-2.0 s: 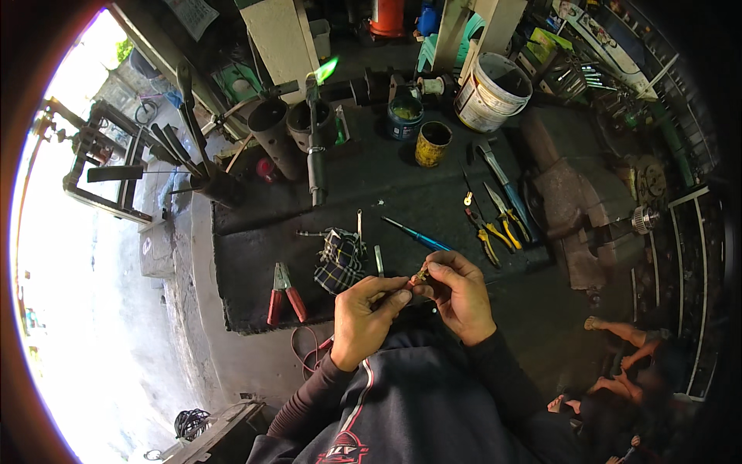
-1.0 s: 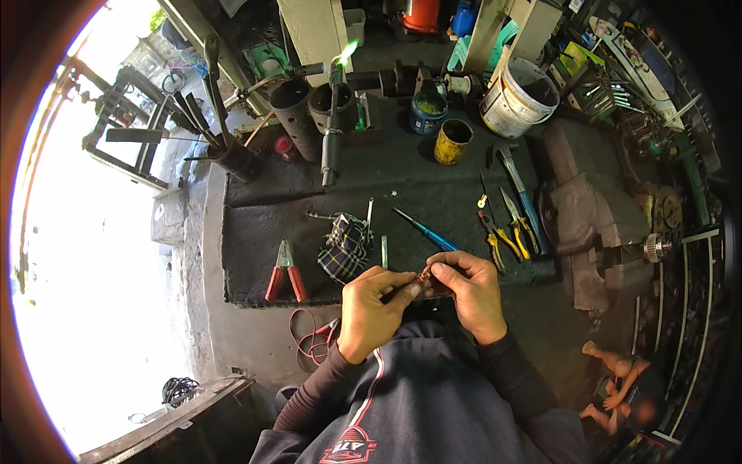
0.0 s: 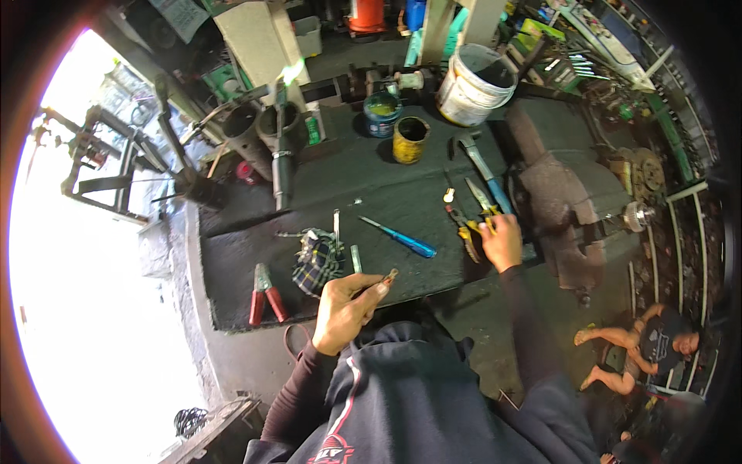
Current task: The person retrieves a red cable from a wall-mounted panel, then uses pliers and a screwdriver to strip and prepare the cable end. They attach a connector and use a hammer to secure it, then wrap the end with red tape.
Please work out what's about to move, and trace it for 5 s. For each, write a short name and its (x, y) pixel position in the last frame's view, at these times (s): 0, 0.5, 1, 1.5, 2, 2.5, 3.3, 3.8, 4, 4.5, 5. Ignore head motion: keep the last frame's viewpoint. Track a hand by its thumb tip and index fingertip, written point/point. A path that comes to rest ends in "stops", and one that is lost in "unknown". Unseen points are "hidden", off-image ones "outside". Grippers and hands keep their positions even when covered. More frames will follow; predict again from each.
red cable with copper ring terminal: (388, 280) (366, 281) (364, 276) (364, 280) (368, 289) (367, 291) (367, 289) (370, 301) (372, 300) (374, 293) (367, 298)
yellow-handled needle-nose pliers: (489, 210) (507, 191) (444, 255) (410, 297) (410, 303) (411, 310) (415, 304) (419, 308) (423, 307) (417, 305) (410, 305)
left hand: (384, 286)/(387, 286) (362, 286)/(370, 283) (358, 281)/(369, 279) (359, 289)/(359, 278) (366, 300)/(363, 286) (364, 300)/(362, 289) (363, 296)/(369, 289) (365, 312)/(368, 305) (368, 311)/(372, 300) (369, 305)/(374, 294) (361, 307)/(367, 300)
right hand: (482, 224)/(493, 221) (514, 203)/(508, 209) (451, 266)/(436, 263) (414, 316)/(424, 297) (413, 323)/(426, 303) (422, 326)/(428, 314) (423, 325)/(430, 301) (428, 322)/(431, 297) (436, 317)/(429, 287) (437, 313)/(421, 292) (432, 314)/(415, 292)

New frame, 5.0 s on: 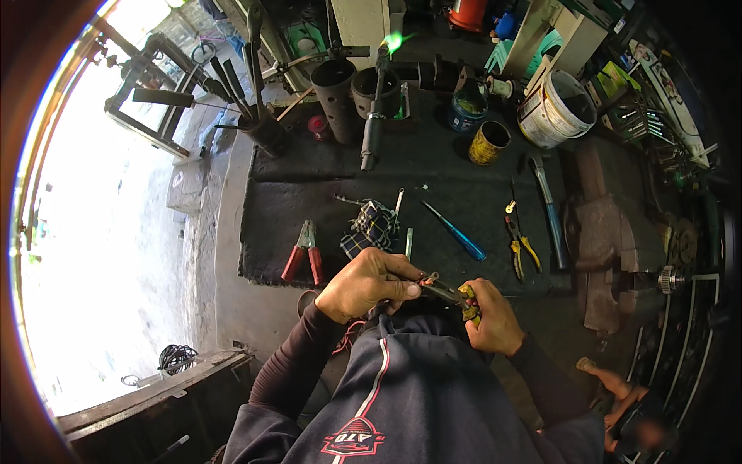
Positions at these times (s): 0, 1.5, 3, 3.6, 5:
red cable with copper ring terminal: (427, 282) (423, 276) (423, 276) (414, 248) (435, 266)
yellow-handled needle-nose pliers: (464, 300) (460, 297) (466, 302) (444, 285) (445, 270)
left hand: (419, 290)/(424, 284) (417, 286)/(420, 278) (419, 283)/(424, 274) (415, 259)/(413, 249) (431, 274)/(427, 272)
right hand: (472, 316)/(465, 290) (468, 317)/(463, 290) (473, 316)/(472, 287) (451, 305)/(453, 288) (443, 307)/(436, 282)

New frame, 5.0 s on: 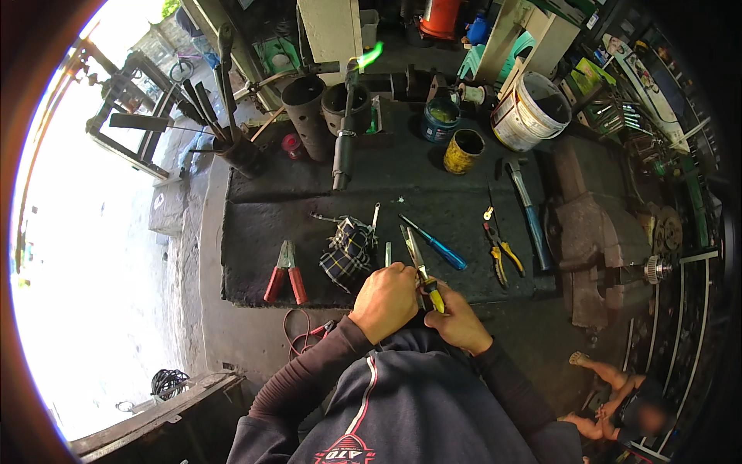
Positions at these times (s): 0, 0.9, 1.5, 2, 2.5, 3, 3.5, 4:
red cable with copper ring terminal: (415, 278) (414, 282) (409, 288) (404, 287) (402, 283) (400, 269) (403, 274) (406, 264)
yellow-handled needle-nose pliers: (425, 282) (423, 285) (418, 291) (412, 292) (414, 281) (452, 309) (447, 313) (433, 303)
left hand: (411, 287)/(407, 286) (408, 288)/(406, 286) (405, 291)/(405, 287) (402, 289)/(400, 287) (401, 280)/(400, 277) (393, 275)/(402, 279) (395, 278)/(405, 276) (403, 271)/(405, 271)
right hand: (426, 319)/(417, 294) (424, 318)/(416, 289) (417, 324)/(407, 292) (412, 319)/(403, 301) (405, 298)/(407, 294) (440, 328)/(452, 312) (437, 333)/(448, 320) (435, 323)/(435, 311)

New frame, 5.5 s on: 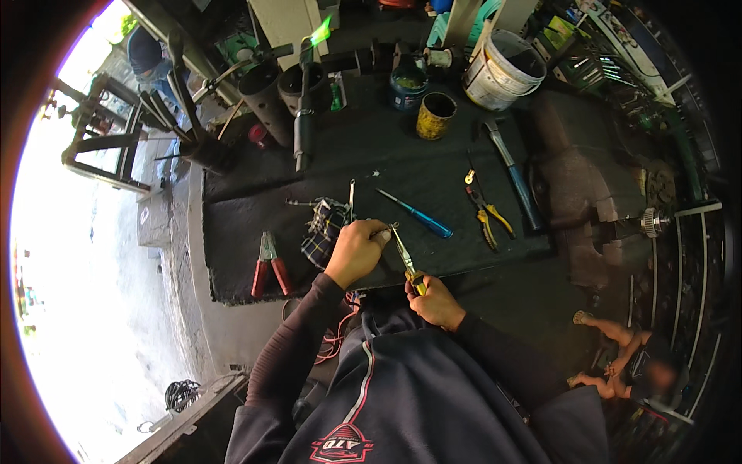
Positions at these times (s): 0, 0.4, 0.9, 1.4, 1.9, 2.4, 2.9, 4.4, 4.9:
red cable with copper ring terminal: (390, 230) (391, 228) (454, 250) (510, 242) (607, 255) (607, 257) (610, 256) (603, 250) (454, 223)
yellow-handled needle-nose pliers: (413, 274) (475, 228) (465, 204) stops
claw hammer with blue handle: (511, 165) (511, 165) (506, 164) (570, 197) (664, 305) (656, 292) (674, 290) (654, 296) (530, 215)
left hand: (389, 235)/(387, 229) (388, 233)/(393, 235) (445, 260)/(450, 254) (510, 250)/(504, 256) (605, 257)/(600, 253) (605, 257)/(598, 255) (607, 259)/(599, 256) (601, 250)/(594, 246) (449, 232)/(452, 230)
right hand: (413, 300)/(410, 293) (460, 245)/(475, 239) (507, 191)/(512, 188) (546, 220)/(546, 210) (646, 308)/(649, 298) (636, 294)/(641, 287) (655, 294)/(664, 284) (633, 295)/(632, 290) (514, 209)/(521, 200)

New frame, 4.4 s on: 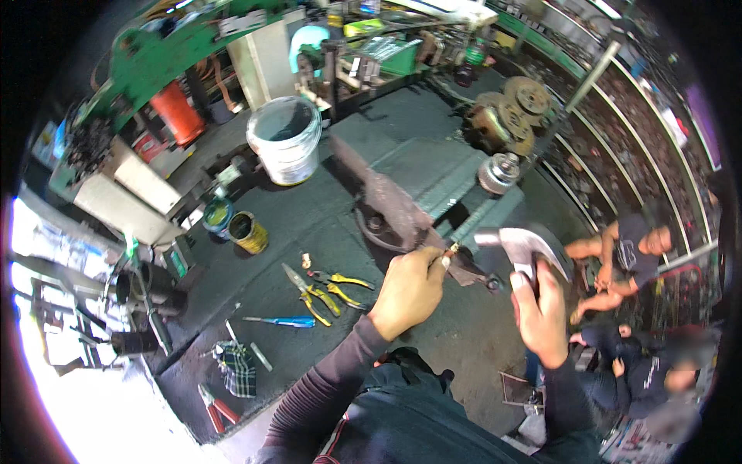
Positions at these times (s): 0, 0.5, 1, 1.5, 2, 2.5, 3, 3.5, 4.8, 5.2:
red cable with copper ring terminal: (449, 254) (270, 338) (241, 365) (222, 373) (220, 374) (215, 385) (220, 384) (226, 376) (238, 370) (238, 367)
yellow-handled needle-nose pliers: (308, 291) (308, 291) (308, 291) (317, 287) (305, 316) (270, 361) (272, 384) (283, 377) (289, 373) (291, 375)
claw hammer with blue handle: (529, 273) (369, 262) (348, 268) stops
left hand: (441, 260)/(438, 256) (266, 350)/(277, 341) (243, 374)/(242, 363) (221, 376)/(218, 371) (216, 380)/(226, 369) (203, 389)/(227, 396) (210, 391)/(231, 386) (222, 384)/(237, 378) (236, 383)/(243, 378) (233, 379)/(243, 373)
right hand: (510, 279)/(515, 266) (367, 257)/(369, 245) (324, 312)/(326, 299) (333, 310)/(333, 295) (322, 321)/(314, 316) (286, 370)/(278, 355) (292, 399)/(290, 381) (301, 391)/(307, 376) (309, 378)/(297, 357) (306, 389)/(309, 367)

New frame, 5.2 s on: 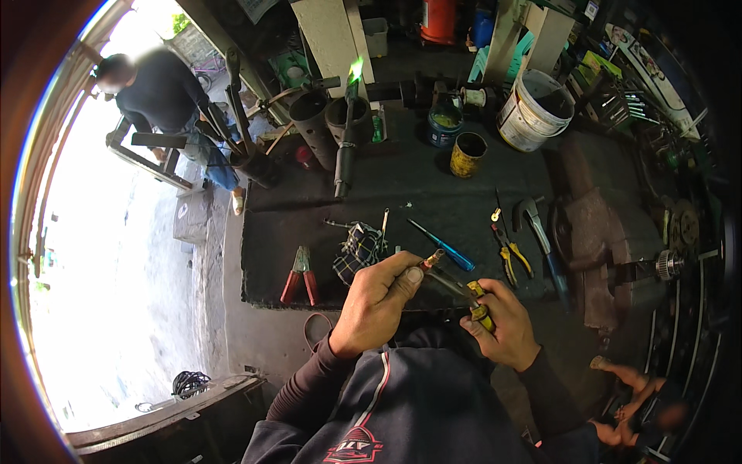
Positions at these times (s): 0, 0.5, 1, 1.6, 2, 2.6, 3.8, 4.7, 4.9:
red cable with copper ring terminal: (429, 262) (426, 268) (427, 259) (435, 266) (436, 270) (424, 264) (377, 256) (421, 305) (442, 301)
yellow-handled needle-nose pliers: (475, 302) (472, 307) (465, 309) (466, 318) (464, 316) (459, 308) (482, 238) stops
left hand: (418, 270)/(423, 271) (417, 277)/(422, 275) (420, 268)/(421, 260) (427, 276)/(429, 266) (427, 278)/(428, 269) (417, 276)/(416, 269) (369, 256)/(383, 262) (416, 305)/(418, 305) (426, 319)/(424, 303)
right hand: (460, 323)/(476, 305) (457, 327)/(473, 309) (454, 327)/(467, 314) (458, 336)/(468, 317) (465, 337)/(465, 317) (464, 333)/(462, 294) (472, 264)/(484, 243) (428, 310)/(425, 296) (470, 296)/(467, 286)

